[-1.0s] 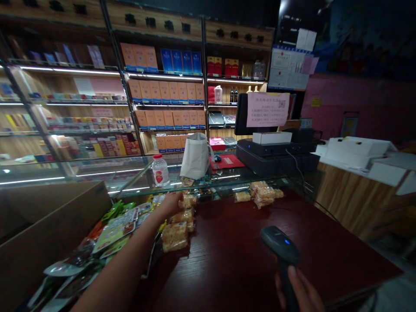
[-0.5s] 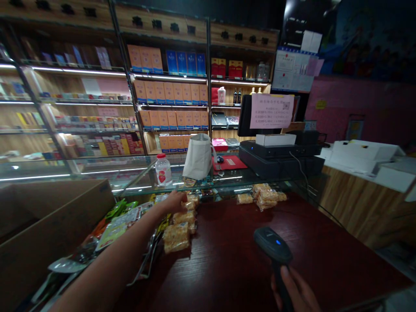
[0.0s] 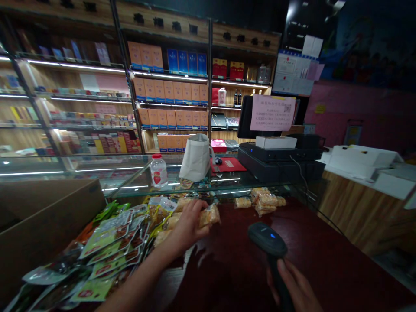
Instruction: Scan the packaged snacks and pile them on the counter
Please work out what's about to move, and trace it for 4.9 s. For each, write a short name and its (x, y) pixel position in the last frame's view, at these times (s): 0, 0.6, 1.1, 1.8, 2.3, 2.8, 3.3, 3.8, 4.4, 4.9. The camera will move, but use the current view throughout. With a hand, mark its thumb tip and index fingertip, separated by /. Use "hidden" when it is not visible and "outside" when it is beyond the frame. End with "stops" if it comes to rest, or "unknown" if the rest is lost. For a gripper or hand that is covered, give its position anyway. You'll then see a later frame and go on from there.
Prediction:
black handheld barcode scanner: (272, 250) (253, 227) (255, 229) (255, 232) (276, 209) (271, 211) (268, 214) (267, 213) (260, 217) (256, 223)
clear-wrapped golden snack bar: (208, 216) (210, 226) (209, 225) (204, 221) (246, 210) stops
clear-wrapped golden snack bar: (184, 204) (184, 204) (184, 204) (184, 204) (184, 204) (184, 204) (188, 202) (217, 205) (210, 218) (209, 217)
left hand: (206, 225)/(208, 210) (204, 235)/(205, 216) (204, 231)/(204, 219) (201, 224)/(196, 214) (243, 208)/(239, 206) (245, 209)/(237, 202) (187, 202)/(189, 202) (221, 212)/(218, 202) (216, 222)/(207, 208) (208, 219)/(204, 211)
right hand: (277, 256)/(269, 277) (259, 233)/(254, 248) (261, 229)/(255, 248) (262, 232)/(257, 248) (283, 206)/(268, 212) (278, 207)/(267, 219) (274, 209)/(264, 223) (272, 210)/(262, 222) (267, 217)/(261, 231) (264, 225)/(258, 237)

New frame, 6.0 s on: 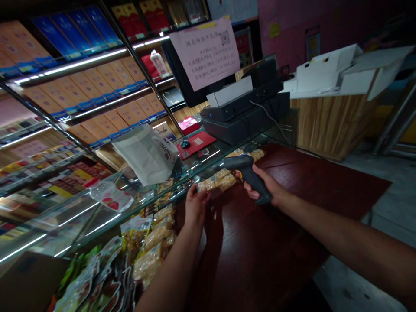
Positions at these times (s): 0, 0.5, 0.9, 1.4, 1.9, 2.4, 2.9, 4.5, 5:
black handheld barcode scanner: (248, 173) (247, 171) (247, 173) (245, 185) (253, 206) (240, 260) (220, 288) (294, 244) (291, 246)
clear-wrapped golden snack bar: (207, 185) (219, 173) (218, 177) stops
clear-wrapped golden snack bar: (148, 263) (148, 263) (148, 263) (139, 276) (141, 281) (157, 259) (160, 261) (223, 183) (224, 183)
left hand: (205, 190)/(197, 187) (216, 173)/(210, 175) unknown
right hand: (249, 166)/(240, 180) (250, 163)/(240, 175) (249, 166)/(240, 178) (246, 178)/(241, 190) (257, 201)/(244, 211) (249, 273)/(245, 293) outside (307, 259)/(295, 278) (304, 266)/(295, 284)

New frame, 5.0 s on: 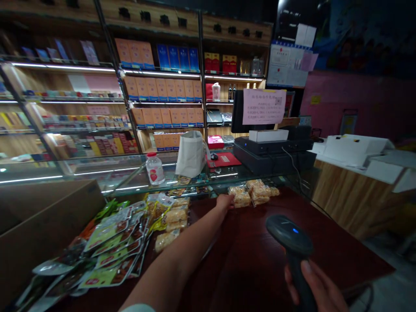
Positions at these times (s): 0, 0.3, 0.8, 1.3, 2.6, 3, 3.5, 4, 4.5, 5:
black handheld barcode scanner: (293, 248) (285, 246) (271, 244) (267, 245) (233, 261) (237, 258) (274, 248) (283, 243) (261, 230) (255, 234)
clear-wrapped golden snack bar: (176, 215) (176, 215) (179, 210) (191, 214) (197, 217) (199, 214) (234, 186) stops
clear-wrapped golden snack bar: (166, 240) (166, 240) (166, 240) hidden hidden hidden hidden hidden (159, 242) (187, 234)
left hand: (234, 192)/(232, 193) (208, 209)/(211, 199) (175, 220)/(183, 210) (195, 223)/(194, 206) (190, 221)/(189, 211) (193, 219)/(190, 210) (230, 185)/(228, 185) unknown

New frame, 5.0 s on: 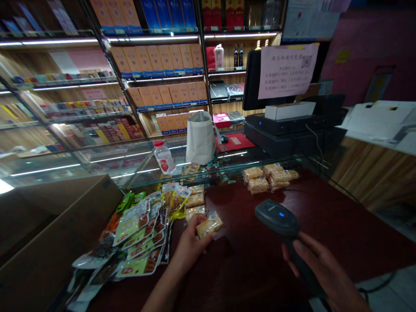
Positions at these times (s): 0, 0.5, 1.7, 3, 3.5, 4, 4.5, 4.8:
black handheld barcode scanner: (285, 230) (266, 226) (263, 229) (304, 235) (303, 239) (290, 240) (277, 240) (270, 241)
clear-wrapped golden snack bar: (209, 226) (214, 208) (217, 202) (255, 180) (257, 175) stops
clear-wrapped golden snack bar: (195, 213) (195, 213) (195, 213) (195, 213) (195, 213) (195, 213) (208, 230) (208, 234)
left hand: (212, 235)/(207, 223) (212, 212)/(204, 199) (210, 208)/(203, 199) (252, 181)/(246, 178) (255, 176)/(247, 175) (227, 203)/(223, 193) (206, 239)/(206, 219) (201, 244)/(205, 225)
right hand: (289, 239)/(284, 253) (273, 235)/(270, 248) (269, 239)/(265, 243) (315, 245)/(302, 262) (314, 249)/(301, 268) unknown

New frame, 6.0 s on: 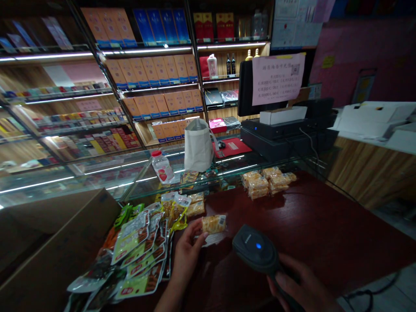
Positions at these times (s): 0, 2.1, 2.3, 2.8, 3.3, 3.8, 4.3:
black handheld barcode scanner: (263, 258) hidden hidden hidden hidden (283, 255) (276, 258)
clear-wrapped golden snack bar: (214, 224) hidden (254, 167) (254, 170) stops
clear-wrapped golden snack bar: (195, 208) (195, 208) (195, 208) (197, 208) (220, 232) (222, 235) (219, 232)

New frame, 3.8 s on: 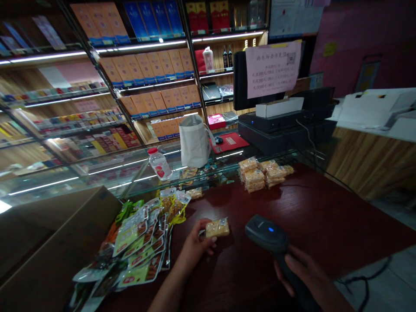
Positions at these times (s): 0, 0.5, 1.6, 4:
black handheld barcode scanner: (274, 244) (267, 247) (262, 251) (281, 266)
clear-wrapped golden snack bar: (217, 228) (214, 225) (215, 222) (258, 175)
left hand: (216, 239)/(211, 225) (210, 228)/(202, 217) (209, 228)/(203, 218) unknown
right hand: (282, 254)/(276, 274) (273, 256)/(270, 271) (268, 262)/(268, 277) (292, 278)/(282, 286)

